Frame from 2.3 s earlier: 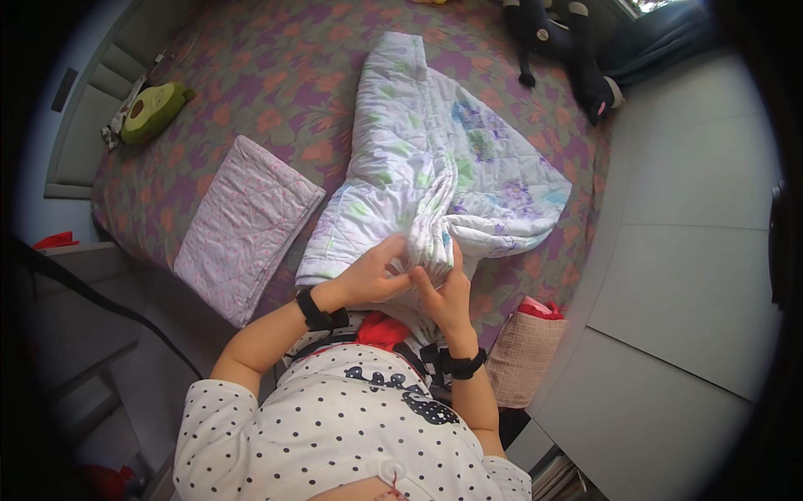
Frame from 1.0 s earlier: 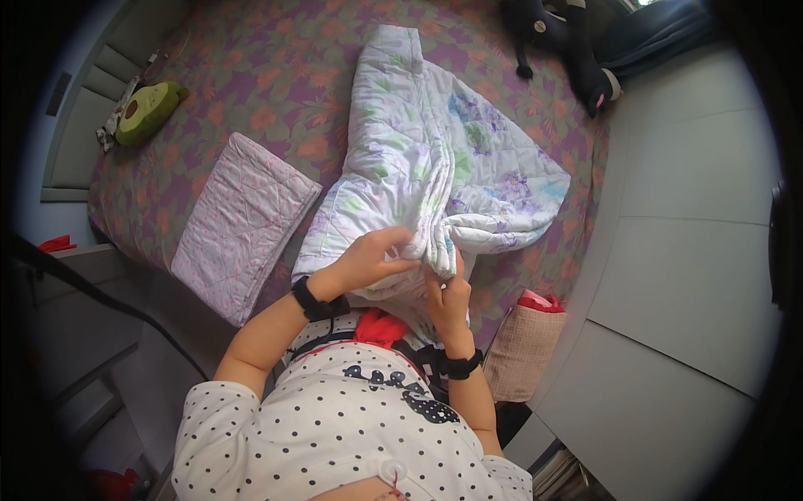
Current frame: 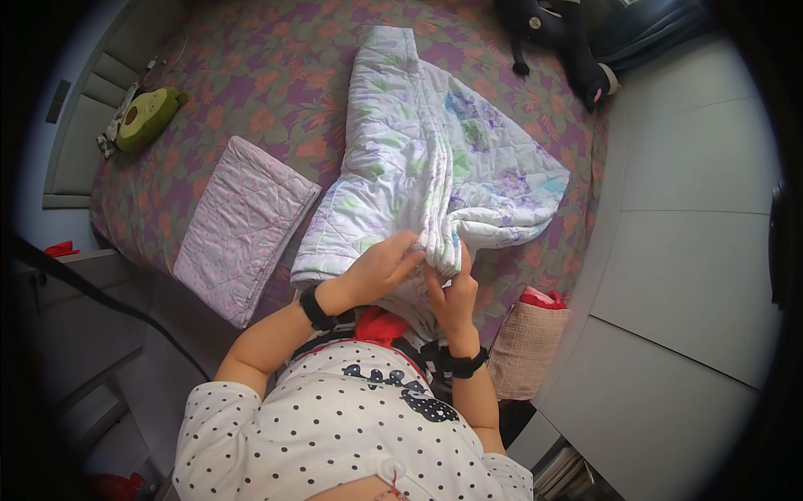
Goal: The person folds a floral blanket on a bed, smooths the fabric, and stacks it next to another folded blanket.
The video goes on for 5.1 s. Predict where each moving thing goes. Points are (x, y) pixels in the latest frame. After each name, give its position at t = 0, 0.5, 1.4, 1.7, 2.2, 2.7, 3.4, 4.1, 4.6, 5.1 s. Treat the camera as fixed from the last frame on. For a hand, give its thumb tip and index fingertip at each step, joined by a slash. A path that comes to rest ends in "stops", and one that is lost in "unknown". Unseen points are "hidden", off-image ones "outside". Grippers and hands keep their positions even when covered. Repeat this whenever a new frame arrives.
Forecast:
white floral quilted blanket: (422, 163) (424, 162) (424, 163) (424, 161) (414, 172) (411, 193) (426, 203) (557, 119) outside outside
left hand: (420, 258)/(418, 250) (427, 273)/(417, 251) (410, 262)/(411, 235) (415, 275)/(420, 242) (353, 267)/(384, 233) (286, 185)/(295, 166) (329, 229)/(349, 211) outside unknown
right hand: (433, 266)/(459, 238) (432, 271)/(455, 241) (437, 258)/(448, 233) (416, 259)/(445, 233) (459, 223)/(476, 208) (573, 185)/(579, 163) (690, 228)/(692, 188) unknown

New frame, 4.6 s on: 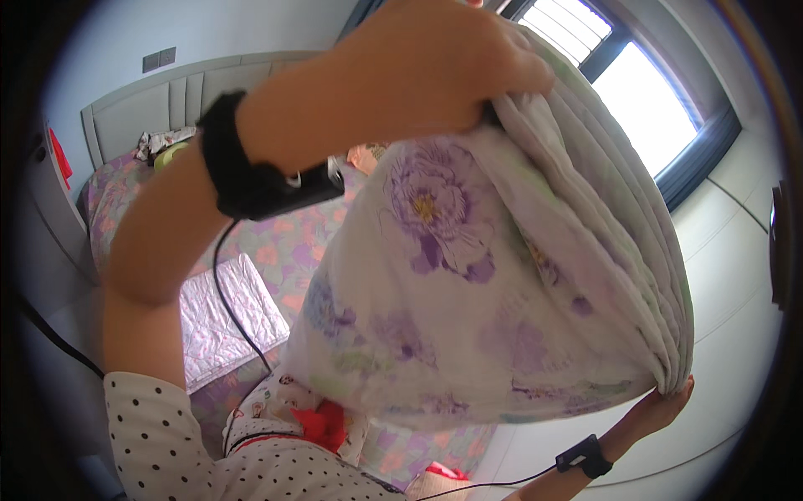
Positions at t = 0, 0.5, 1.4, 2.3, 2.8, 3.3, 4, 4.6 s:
white floral quilted blanket: (496, 263) (499, 239) (368, 335) (376, 337) (365, 338) (380, 332) (372, 335) (374, 335)
left hand: (471, 99)/(515, 95) (498, 57)/(509, 57) (275, 375)/(274, 370) (304, 374)/(312, 362) (276, 379)/(280, 373) (310, 346)/(320, 339) (296, 367)/(300, 361) (303, 354)/(306, 353)
right hand: (686, 375)/(685, 367) (672, 300)/(685, 289) (404, 443)/(411, 444) (429, 429)/(435, 423) (418, 448)/(404, 444) (445, 405)/(440, 404) (422, 441)/(412, 442) (350, 405)/(349, 395)

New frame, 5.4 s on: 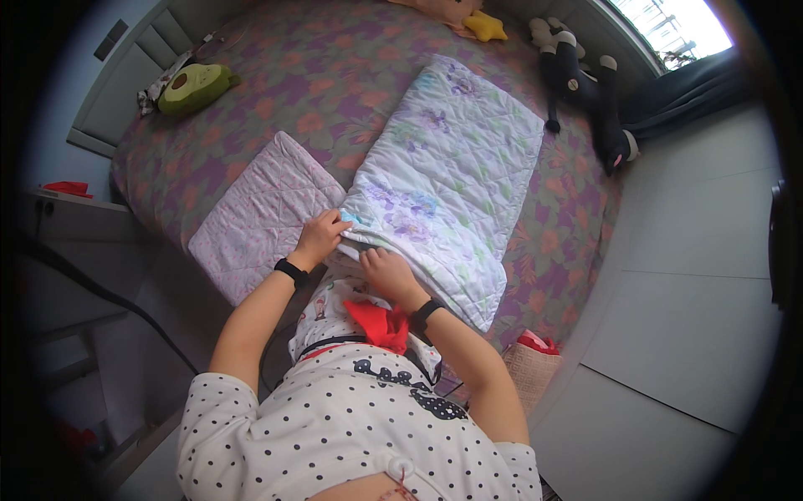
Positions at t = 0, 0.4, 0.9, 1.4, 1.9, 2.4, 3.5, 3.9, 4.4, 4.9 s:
left hand: (337, 234)/(349, 224) (319, 240)/(317, 234) (346, 236)/(341, 217) (355, 228)/(356, 215) (342, 245)/(347, 232) (326, 253)/(330, 250) (318, 252)/(325, 240) (319, 251)/(325, 241) stops
right hand: (369, 270)/(368, 259) (386, 258)/(386, 248) (391, 245)/(394, 237) (397, 241)/(402, 234) (398, 252)/(399, 240) (412, 288)/(410, 279) (482, 329)/(480, 324) (503, 308)/(496, 309) (481, 322)/(479, 321) (503, 318)/(503, 318)

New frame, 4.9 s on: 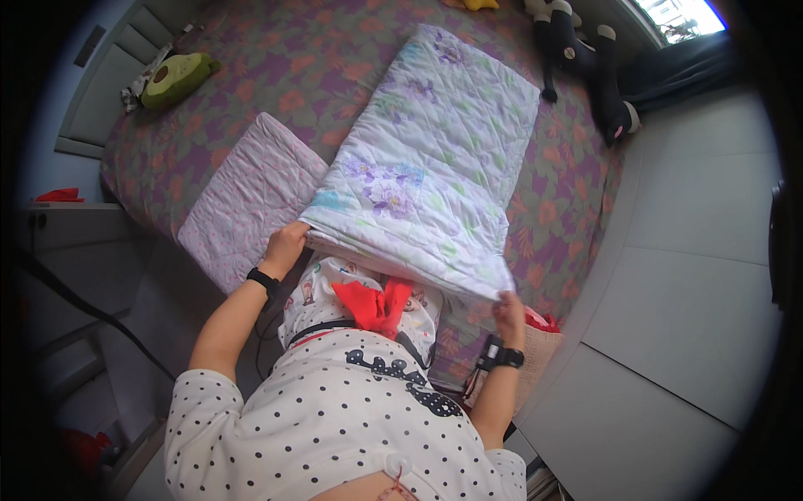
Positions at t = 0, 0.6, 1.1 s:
right hand: (499, 295)/(499, 295) (477, 300)/(471, 300) (483, 298)/(479, 299)

